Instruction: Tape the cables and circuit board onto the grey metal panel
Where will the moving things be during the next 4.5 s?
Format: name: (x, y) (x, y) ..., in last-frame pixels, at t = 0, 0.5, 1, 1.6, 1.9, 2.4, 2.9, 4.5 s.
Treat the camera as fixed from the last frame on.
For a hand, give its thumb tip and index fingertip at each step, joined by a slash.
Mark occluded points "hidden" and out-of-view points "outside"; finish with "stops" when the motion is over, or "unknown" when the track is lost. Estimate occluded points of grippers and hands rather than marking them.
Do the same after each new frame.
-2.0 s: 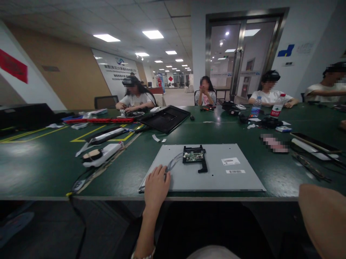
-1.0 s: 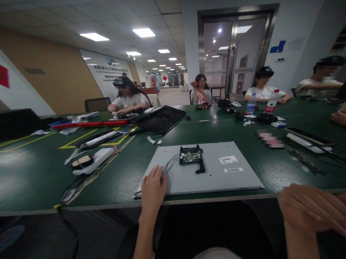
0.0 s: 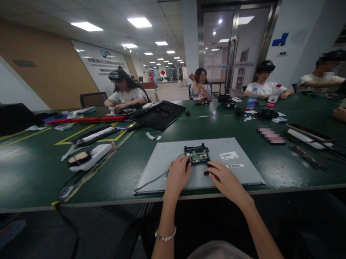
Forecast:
short grey tape strip: (159, 137) (159, 137) (159, 137) (159, 137) (159, 138) (159, 138) (183, 136) (200, 149)
left hand: (189, 164)/(190, 157) (189, 163)/(185, 155) (191, 165)/(187, 158) (189, 164)/(186, 155) (161, 143)/(164, 138) (157, 139)/(159, 140) (181, 136)/(182, 136) (161, 140)/(158, 137)
right hand: (212, 174)/(204, 170) (217, 174)/(212, 167) stops

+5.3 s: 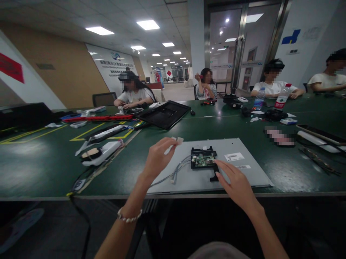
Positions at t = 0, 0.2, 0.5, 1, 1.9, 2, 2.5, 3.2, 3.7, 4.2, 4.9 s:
grey metal panel: (204, 164) (204, 164) (204, 164) (204, 164) (204, 164) (204, 164) (204, 164) (204, 164) (208, 163) (205, 163) (175, 161)
grey cables: (175, 172) (175, 172) (175, 172) (175, 172) (183, 162) stops
long grey tape strip: (178, 141) (193, 155) (192, 158) (183, 164) (181, 166) (181, 166) (182, 167) stops
left hand: (175, 146)/(179, 144) (186, 163)/(191, 152) (188, 166)/(193, 156) (179, 164)/(181, 156) (181, 168)/(183, 166) (180, 168)/(183, 166) (183, 169)/(183, 165) (183, 167)/(184, 162) (188, 165)/(188, 162) (174, 165)/(176, 161) (204, 173)/(203, 164)
right hand: (218, 174)/(212, 161) (202, 172)/(196, 156) (196, 167)/(189, 165) (193, 167)/(185, 166) (186, 176)/(182, 177) (183, 182)/(181, 177) (183, 201)/(182, 178) (238, 178)/(236, 164) (256, 178)/(253, 167) (251, 179)/(248, 168) (208, 190)/(206, 171)

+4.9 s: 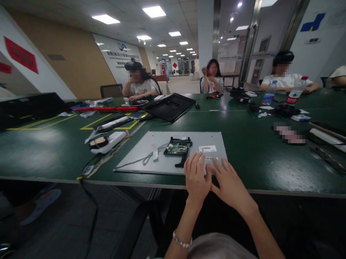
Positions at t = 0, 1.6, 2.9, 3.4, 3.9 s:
grey metal panel: (177, 153) (163, 148) stops
circuit board in black bracket: (178, 148) (178, 148) (160, 136) stops
short grey tape strip: (184, 138) (184, 138) (184, 138) (184, 138) (160, 124)
long grey tape strip: (156, 155) (156, 155) (156, 155) (125, 134) hidden
left hand: (206, 166)/(206, 157) (186, 174)/(191, 160) (166, 145)/(163, 140) (139, 138)/(140, 139) (159, 129)/(161, 130)
right hand: (210, 183)/(209, 165) (184, 183)/(166, 179) (202, 170)/(200, 160) stops

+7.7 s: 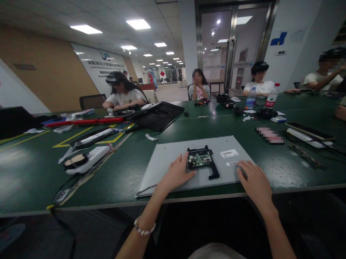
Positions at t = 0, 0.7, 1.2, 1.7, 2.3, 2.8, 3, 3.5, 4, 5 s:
short grey tape strip: (155, 140) (155, 140) (155, 140) (148, 144) (198, 143) (203, 147) stops
long grey tape strip: (149, 137) (149, 137) (149, 137) (149, 137) (149, 137) (149, 137) (149, 137) (149, 137) (140, 144) (178, 165)
left hand: (194, 171)/(188, 153) (162, 146)/(161, 140) (152, 140)/(155, 141) (149, 147)/(151, 149) (198, 143)/(198, 145) (201, 147)/(201, 149) (200, 148)/(201, 150) (174, 140)/(177, 138) (142, 148)/(140, 148) (180, 169)/(182, 172)
right hand: (239, 172)/(237, 164) (240, 172)/(238, 164) (239, 173)/(238, 165) (241, 173)/(239, 165) (241, 173)/(238, 165) (240, 172)/(238, 165) (240, 172)/(238, 165) (241, 173)/(239, 165) (241, 173)/(239, 165) (205, 179)/(198, 166)

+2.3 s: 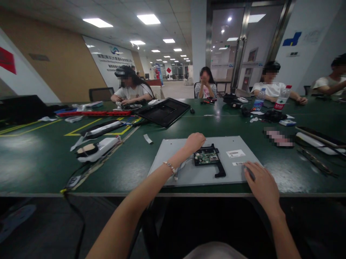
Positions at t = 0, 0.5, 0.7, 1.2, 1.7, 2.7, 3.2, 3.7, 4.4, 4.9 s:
grey cables: (180, 170) (180, 170) (180, 170) (180, 170) (180, 170) (180, 170) (180, 170) (177, 173) (186, 161) (186, 161)
short grey tape strip: (205, 140) (210, 144) stops
long grey tape strip: (148, 139) (148, 139) (148, 139) (148, 139) (148, 137) (187, 159) (183, 162) (184, 164) (184, 166) (182, 168)
left hand: (205, 140)/(204, 142) (207, 144)/(206, 146) (206, 145)/(207, 147) (181, 135)/(183, 134) (149, 141)/(147, 141) (187, 164)/(189, 167) (183, 175)/(189, 171) (178, 173)/(182, 167) (182, 174)/(186, 160) (183, 172)/(183, 163)
right hand: (247, 172)/(244, 164) (246, 171)/(244, 164) (246, 171)/(244, 164) (247, 172)/(244, 164) (247, 172)/(245, 165) (211, 175)/(206, 162) (188, 175)/(182, 167) (189, 176)/(183, 169) (189, 179)/(182, 176) (190, 178)/(184, 174)

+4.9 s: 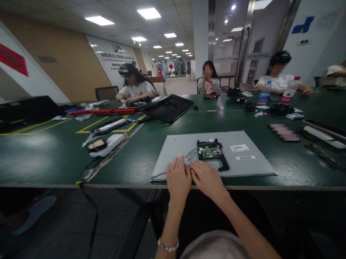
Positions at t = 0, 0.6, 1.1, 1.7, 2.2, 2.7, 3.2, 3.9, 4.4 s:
grey metal panel: (210, 155) (210, 155) (210, 155) (210, 155) (209, 154) (197, 153) (170, 151) (165, 150) (165, 150)
circuit board in black bracket: (210, 152) (210, 152) (210, 152) (210, 152) (210, 152) (210, 152) (210, 152) (168, 146) (161, 137)
long grey tape strip: (185, 160) (186, 159) (186, 159) (186, 159) (145, 151) stops
left hand: (186, 166)/(186, 158) (187, 162)/(182, 151) (184, 163)/(183, 153) (185, 164)/(184, 154) (185, 162)/(182, 151) (184, 163)/(181, 154) (184, 165)/(183, 156) (173, 156)/(165, 144) (170, 141)/(161, 136)
right hand: (193, 171)/(188, 168) (194, 171)/(188, 163) (193, 173)/(187, 165) (193, 176)/(188, 167) (256, 166)/(255, 156) (230, 174)/(233, 158) (195, 178)/(198, 160) (192, 172)/(192, 162) (192, 173)/(192, 161)

